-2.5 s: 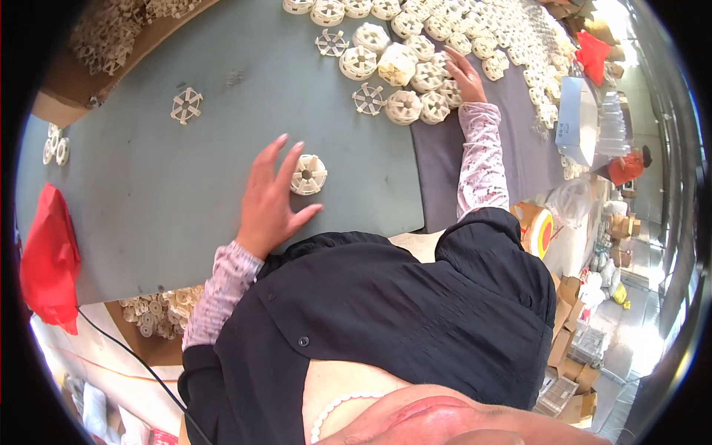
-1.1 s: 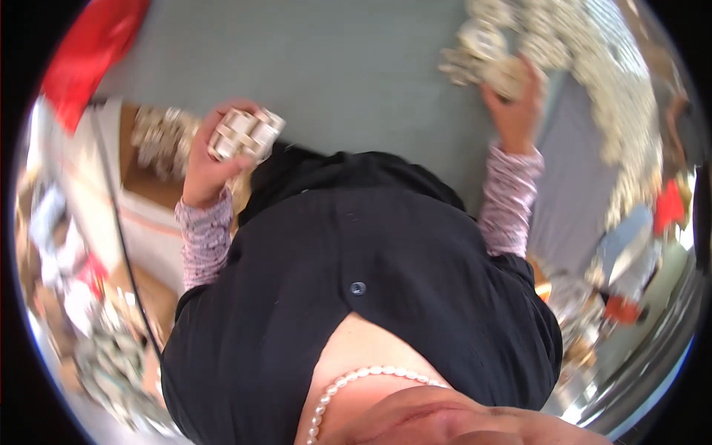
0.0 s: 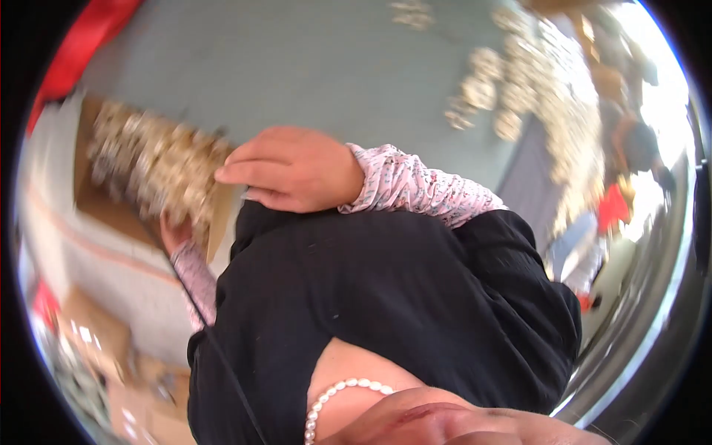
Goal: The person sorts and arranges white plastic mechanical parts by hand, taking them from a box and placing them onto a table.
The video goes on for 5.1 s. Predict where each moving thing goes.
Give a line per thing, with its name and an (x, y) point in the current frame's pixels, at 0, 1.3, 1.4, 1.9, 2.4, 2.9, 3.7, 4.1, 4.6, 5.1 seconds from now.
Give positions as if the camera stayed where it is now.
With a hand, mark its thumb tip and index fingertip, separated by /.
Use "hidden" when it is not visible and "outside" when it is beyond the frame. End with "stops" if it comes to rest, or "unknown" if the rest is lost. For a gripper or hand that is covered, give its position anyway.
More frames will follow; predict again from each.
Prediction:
flat six-spoke plastic insert: (458, 113) (458, 113) (458, 113) (458, 113) (458, 113) (458, 113) (458, 113) (505, 79) (450, 100) (387, 130)
stack of white plastic wheels: hidden (534, 108) (533, 109) (525, 127) (484, 130) (211, 193) hidden hidden hidden hidden
white plastic wheel assembly: hidden (501, 70) (501, 70) (488, 98) (248, 192) hidden hidden hidden hidden hidden
white plastic wheel assembly: hidden (487, 97) (487, 97) (497, 109) (240, 165) hidden hidden hidden hidden hidden
white plastic wheel assembly: hidden hidden hidden hidden hidden hidden hidden hidden (474, 149) (488, 104)
white plastic wheel assembly: hidden hidden hidden hidden hidden hidden hidden hidden (456, 124) (427, 149)
left hand: (164, 209)/(170, 198) (479, 71)/(487, 42) (489, 71)/(495, 43) (488, 105)/(501, 85) (231, 206)/(277, 139) (175, 181)/(179, 180) (156, 166)/(156, 173) (202, 102)/(165, 91) (425, 156)/(444, 151) (399, 168)/(416, 164)
right hand: (270, 189)/(232, 172) (517, 102)/(546, 105) (517, 102)/(545, 106) (512, 122)/(538, 124) (486, 146)/(490, 106) (221, 204)/(182, 179) (510, 31)/(530, 28) (486, 40)/(500, 29) (472, 160)/(498, 144) (475, 115)/(505, 98)

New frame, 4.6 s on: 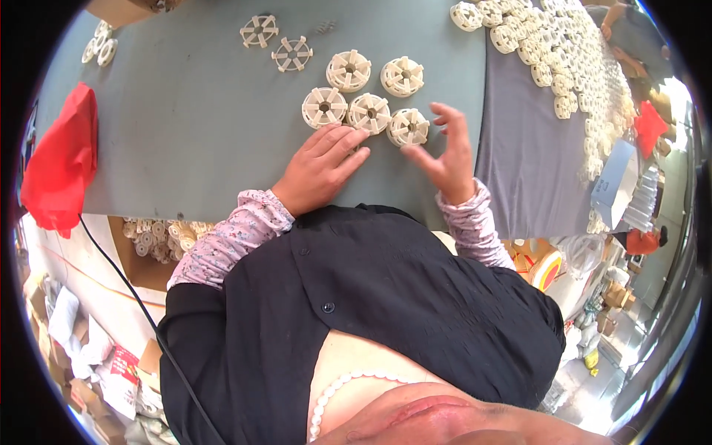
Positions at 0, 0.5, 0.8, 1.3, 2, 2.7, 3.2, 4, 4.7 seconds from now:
flat six-spoke plastic insert: (355, 86) (306, 156) (308, 160) hidden hidden hidden (237, 189) (419, 109) (419, 109)
white plastic wheel assembly: (408, 128) (399, 69) (374, 48) (371, 52) (208, 232) hidden hidden hidden hidden
white plastic wheel assembly: (402, 76) (397, 77) (369, 56) (372, 62) (220, 249) hidden hidden hidden hidden
white plastic wheel assembly: (348, 70) (348, 70) (348, 70) (376, 73) (244, 257) hidden hidden hidden hidden
white plastic wheel assembly: (368, 113) (338, 159) (345, 166) (267, 85) (147, 254) (165, 271) (199, 194) hidden hidden
left hand: (351, 163)/(364, 149) (320, 189)/(333, 179) (311, 195)/(327, 186) (270, 130)/(277, 123) (179, 270)/(178, 266) (191, 279)/(188, 279) (190, 199)/(164, 186) (334, 135)/(321, 94) (160, 244)/(171, 237)
right hand: (409, 141)/(437, 107) (394, 90)/(416, 51) (365, 71)/(386, 28) (360, 73)/(376, 33) (216, 258)/(202, 227) (181, 248)/(199, 242) (244, 205)/(235, 170) (470, 24)/(489, 14) outside

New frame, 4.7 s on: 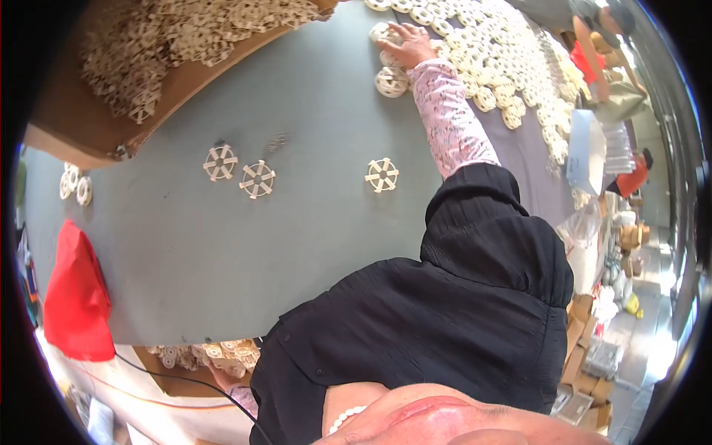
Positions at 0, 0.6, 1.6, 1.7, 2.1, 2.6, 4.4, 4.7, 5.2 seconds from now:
white plastic wheel assembly: hidden (336, 180) (328, 184) (329, 177) (368, 149) (328, 179) hidden hidden hidden
white plastic wheel assembly: hidden (372, 158) (368, 161) (368, 161) (373, 159) (348, 182) hidden hidden hidden
white plastic wheel assembly: hidden hidden (446, 184) (450, 187) (438, 156) (437, 181) hidden hidden hidden
white plastic wheel assembly: hidden hidden (428, 159) (428, 159) (434, 162) (421, 185) hidden hidden hidden
white plastic wheel assembly: hidden (329, 139) (329, 139) (329, 139) (329, 139) (329, 139) (329, 139) (329, 139) (374, 113)
white plastic wheel assembly: hidden hidden (445, 133) (445, 133) (445, 133) (445, 133) (445, 133) (444, 132) (424, 92)
left hand: (190, 359)/(198, 351) (192, 356)/(189, 360) (345, 199)/(330, 160) (350, 191)/(332, 154) (377, 167)/(378, 132) (348, 197)/(331, 154) (212, 356)/(202, 355) (317, 192)/(305, 153) (384, 121)/(372, 85)
right hand: (377, 44)/(389, 22) (369, 146)/(369, 110) (445, 185)/(461, 155) (441, 194)/(458, 164) (420, 170)/(436, 136) (406, 204)/(437, 154) (424, 203)/(418, 193) (443, 130)/(456, 109) (410, 97)/(428, 75)

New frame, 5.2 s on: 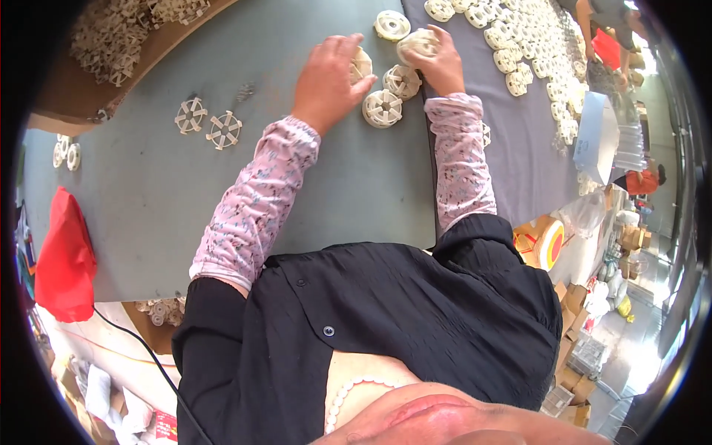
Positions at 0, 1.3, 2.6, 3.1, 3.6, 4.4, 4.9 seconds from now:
white plastic wheel assembly: (421, 46) (196, 313) hidden hidden hidden hidden hidden
white plastic wheel assembly: (402, 81) (215, 326) hidden hidden hidden hidden hidden
white plastic wheel assembly: (414, 52) (205, 321) hidden hidden hidden hidden hidden
white plastic wheel assembly: (382, 108) (382, 108) (382, 108) (380, 117) (296, 147) (288, 134) (295, 133)
white plastic wheel assembly: (392, 24) (392, 24) (392, 24) (392, 24) (392, 24) (392, 24) (306, 20)
white plastic wheel assembly: hidden hidden hidden hidden (363, 27) (339, 38) (303, 10)
left hand: (368, 72)/(355, 34) (212, 313)/(218, 313) (310, 185)/(294, 144) (381, 137)/(390, 97) (313, 160)/(286, 120) (312, 145)/(276, 109) (319, 142)/(283, 106)
right hand: (405, 51)/(428, 30) (226, 325)/(178, 301) (502, 65)/(524, 60) (480, 53)/(484, 33) (402, 47)/(399, 14) (335, 40)/(335, 12) (300, 38)/outside

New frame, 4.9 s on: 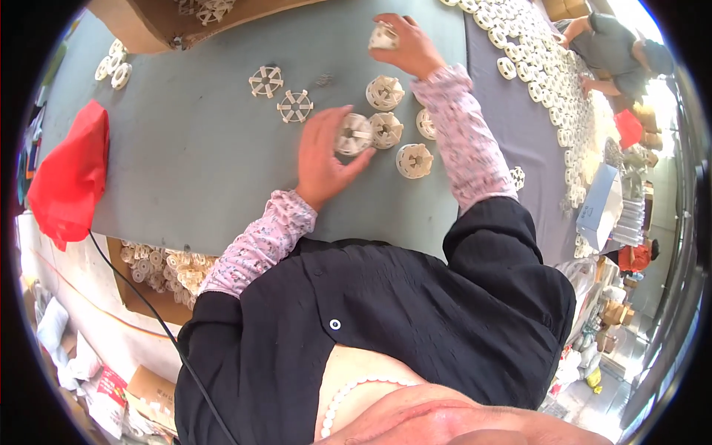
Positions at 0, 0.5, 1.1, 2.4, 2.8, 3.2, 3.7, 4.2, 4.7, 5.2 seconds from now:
white plastic wheel assembly: (353, 135) (335, 170) (204, 276) hidden hidden hidden hidden hidden hidden hidden
white plastic wheel assembly: (383, 40) (382, 85) (226, 276) hidden hidden hidden hidden hidden hidden hidden
white plastic wheel assembly: (384, 31) (399, 76) (214, 262) hidden hidden hidden hidden hidden hidden hidden
white plastic wheel assembly: (385, 130) (348, 168) hidden hidden hidden hidden hidden hidden hidden hidden
white plastic wheel assembly: (385, 92) (367, 91) (244, 284) hidden hidden hidden hidden hidden hidden hidden
white plastic wheel assembly: hidden hidden hidden hidden hidden (447, 86) (447, 86) (447, 86) (447, 86) (353, 76)
left hand: (368, 150)/(350, 108) (347, 184)/(342, 142) (208, 269)/(212, 269) (206, 256)/(204, 255) (141, 269)/(139, 271) (196, 216)/(197, 209) (289, 166)/(160, 20) unknown
right hand: (372, 54)/(379, 18) (376, 99)/(386, 51) (242, 287)/(203, 253) (212, 219)/(184, 198) (186, 192)/(166, 174) (267, 211)/(256, 200) (464, 153)/(477, 127) (456, 135)/(476, 114) (437, 151)/(469, 127) (459, 130)/(492, 118)

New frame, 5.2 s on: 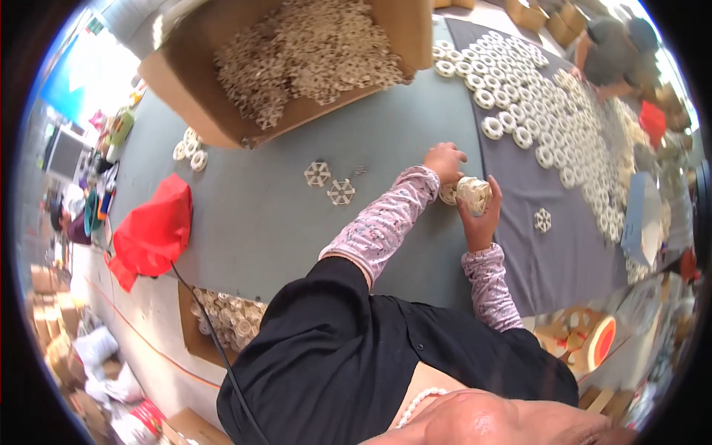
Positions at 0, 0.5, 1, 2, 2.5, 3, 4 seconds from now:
light blue cardboard box: (643, 219) (643, 219) (643, 219) (643, 219) (643, 219) (643, 219) (586, 130)
stack of white plastic wheels: (474, 195) (432, 174) (426, 168) (245, 188) (245, 188) (245, 188) hidden
white plastic wheel assembly: (361, 167) (276, 181) (220, 188) (222, 189) (222, 189) hidden hidden
left hand: (458, 173)/(462, 158) (293, 175)/(283, 165) (232, 178)/(208, 172) (208, 190)/(201, 185) (357, 214)/(359, 200) (559, 306)/(567, 307) (554, 307)/(564, 300)
right hand: (463, 195)/(491, 176) (428, 185)/(447, 152) (427, 178)/(429, 148) (289, 218)/(281, 199) (561, 270)/(560, 265) (645, 260)/(637, 263) (610, 164)/(604, 173)

